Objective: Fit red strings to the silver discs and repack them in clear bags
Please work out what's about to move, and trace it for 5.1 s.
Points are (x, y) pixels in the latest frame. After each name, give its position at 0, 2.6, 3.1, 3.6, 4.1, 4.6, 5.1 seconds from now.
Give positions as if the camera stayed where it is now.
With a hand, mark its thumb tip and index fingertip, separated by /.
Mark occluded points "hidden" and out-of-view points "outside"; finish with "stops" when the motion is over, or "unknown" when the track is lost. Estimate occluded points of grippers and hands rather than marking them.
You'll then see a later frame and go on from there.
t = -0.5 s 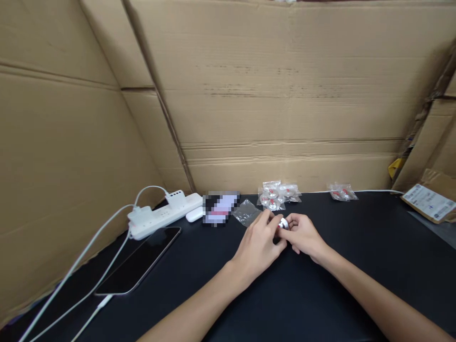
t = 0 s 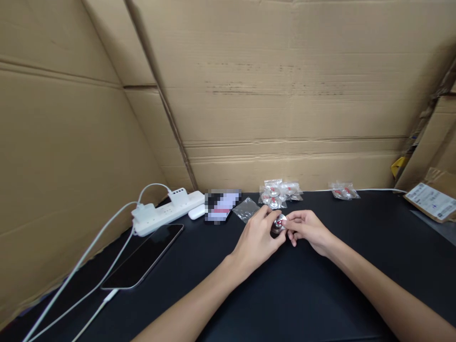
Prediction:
silver disc with red string: (280, 223) (280, 219) (279, 222) (284, 220) (283, 221) (285, 209) (290, 208)
small clear plastic bag: (246, 210) (246, 210) (246, 210) (246, 210) (260, 215) (263, 218) (272, 213)
right hand: (280, 222)/(284, 226) (290, 217)/(291, 219) (289, 218)/(291, 220) (289, 218)/(291, 219) (288, 218)/(290, 220) (292, 209)/(293, 210) (295, 208)/(297, 209)

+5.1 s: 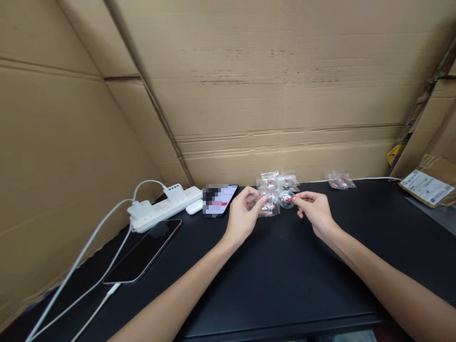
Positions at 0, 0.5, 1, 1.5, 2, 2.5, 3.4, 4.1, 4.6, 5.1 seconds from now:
silver disc with red string: (286, 199) (282, 194) (289, 196) (280, 206) (274, 218) (260, 210) (277, 221) (279, 227) (283, 232) (279, 232)
small clear plastic bag: (267, 204) (269, 206) (273, 205) (273, 212) (277, 221) (266, 208) (277, 218) (278, 223) (281, 228) (278, 228)
left hand: (269, 198)/(259, 200) (269, 200)/(260, 203) (267, 197)/(259, 198) (274, 206)/(277, 198) (283, 217)/(285, 206) (263, 195)/(269, 191) (275, 205)/(278, 204) (274, 207)/(275, 210) (277, 211)/(277, 204) (271, 214)/(267, 225)
right hand: (291, 199)/(293, 200) (290, 197)/(291, 197) (293, 196)/(295, 197) (285, 204)/(287, 205) (277, 220)/(277, 223) (276, 208)/(280, 205) (286, 199)/(284, 195) (287, 205)/(283, 209) (278, 213)/(279, 215) (282, 213)/(283, 215)

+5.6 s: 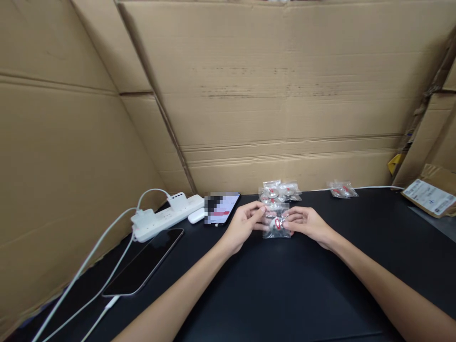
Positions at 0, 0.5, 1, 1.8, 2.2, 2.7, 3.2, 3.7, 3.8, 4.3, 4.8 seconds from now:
silver disc with red string: (278, 224) (313, 191) (335, 188) (335, 193) stops
small clear plastic bag: (276, 221) (311, 187) (333, 186) (335, 191) (336, 190) stops
small clear plastic bag: (289, 191) (289, 191) (289, 191) (289, 191) (289, 191) (289, 191) (295, 192) (267, 211) (268, 212) (271, 218) (273, 222)
silver disc with red string: hidden hidden hidden hidden hidden hidden (295, 194) (265, 210) (265, 211) (270, 218) (269, 222)
left hand: (268, 208)/(269, 213) (270, 210)/(272, 216) (270, 213)/(271, 219) (272, 217)/(272, 221) (272, 217)/(272, 221) (273, 216)/(273, 221) (276, 217)/(275, 222) (275, 215)/(275, 213) (275, 216)/(276, 215) (272, 214)/(279, 210) (274, 217)/(277, 216)
right hand: (283, 226)/(282, 219) (317, 190)/(319, 193) (342, 187)/(344, 191) (337, 194)/(340, 194) (336, 193)/(337, 193) (296, 189)/(299, 195) (301, 193)/(303, 198) (282, 215)/(283, 212) (285, 215)/(283, 207) (282, 220)/(278, 210) (288, 212)/(284, 215)

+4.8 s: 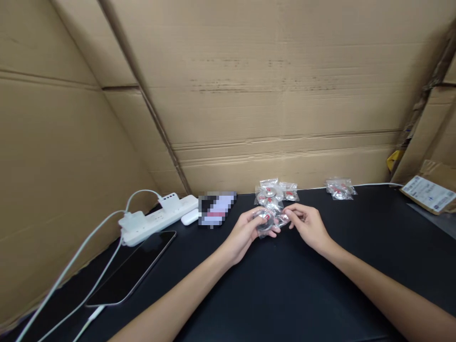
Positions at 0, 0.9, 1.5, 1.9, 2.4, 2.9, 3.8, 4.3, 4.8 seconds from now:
small clear plastic bag: (272, 222) (275, 217) (276, 221) (257, 220) (249, 217) stops
silver disc with red string: (268, 221) (273, 217) (278, 222) (288, 210) (282, 228) (269, 223) (275, 222) (277, 234) (281, 231)
silver disc with red string: hidden hidden hidden (289, 212) (283, 230) (301, 217) hidden hidden (297, 217)
left hand: (273, 217)/(276, 215) (271, 214)/(274, 210) (273, 215)/(272, 220) (252, 206)/(252, 195) (286, 239)/(293, 214) (269, 209)/(280, 221) (275, 219)/(280, 226) (275, 228)/(278, 225) (279, 233)/(281, 238)
right hand: (287, 211)/(284, 214) (287, 212)/(284, 212) (283, 220)/(282, 220) (293, 205)/(296, 210) (282, 215)/(286, 222) (302, 209)/(306, 215) (290, 218)/(291, 223) (294, 229)/(295, 231) (299, 218)/(301, 221)

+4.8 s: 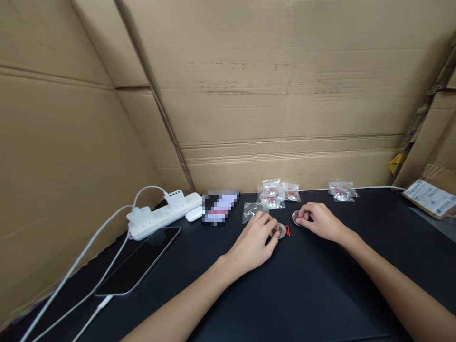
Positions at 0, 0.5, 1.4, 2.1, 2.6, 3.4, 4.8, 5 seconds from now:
silver disc with red string: (281, 231) (286, 229) (281, 229) (272, 223) (276, 224) (277, 227) stops
silver disc with red string: (297, 218) (295, 219) (290, 222) stops
left hand: (279, 232)/(281, 237) (290, 249)/(297, 222) (278, 232)/(284, 219) (275, 222)/(273, 223) (280, 223)/(281, 226) (284, 223)/(284, 229) stops
right hand: (299, 219)/(301, 222) (295, 222)/(297, 224) (292, 228)/(297, 235) (287, 228)/(293, 225) (286, 222)/(286, 222) (287, 226)/(282, 227) (285, 227)/(283, 231) (285, 227)/(282, 231)

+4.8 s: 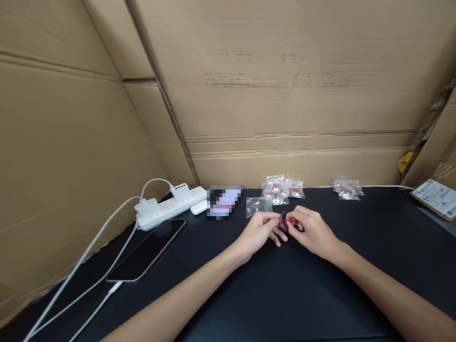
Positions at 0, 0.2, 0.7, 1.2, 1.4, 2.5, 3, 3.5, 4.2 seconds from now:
silver disc with red string: (284, 222) (282, 224) (283, 223) (282, 223) (282, 218) (279, 224) (283, 219) (270, 222) (275, 228)
left hand: (286, 219)/(290, 226) (288, 220)/(290, 227) (287, 220)/(287, 230) (287, 221)/(288, 228) (284, 218)/(289, 218) (284, 217)/(278, 223) (281, 213)/(280, 216) (273, 217)/(272, 224) (281, 226)/(281, 219)
right hand: (288, 223)/(286, 227) (288, 223)/(285, 227) (289, 224)/(284, 228) (288, 223)/(285, 230) (289, 220)/(281, 222) (282, 232)/(278, 219) (284, 229)/(278, 210) (290, 227)/(290, 231) (291, 221)/(290, 227)

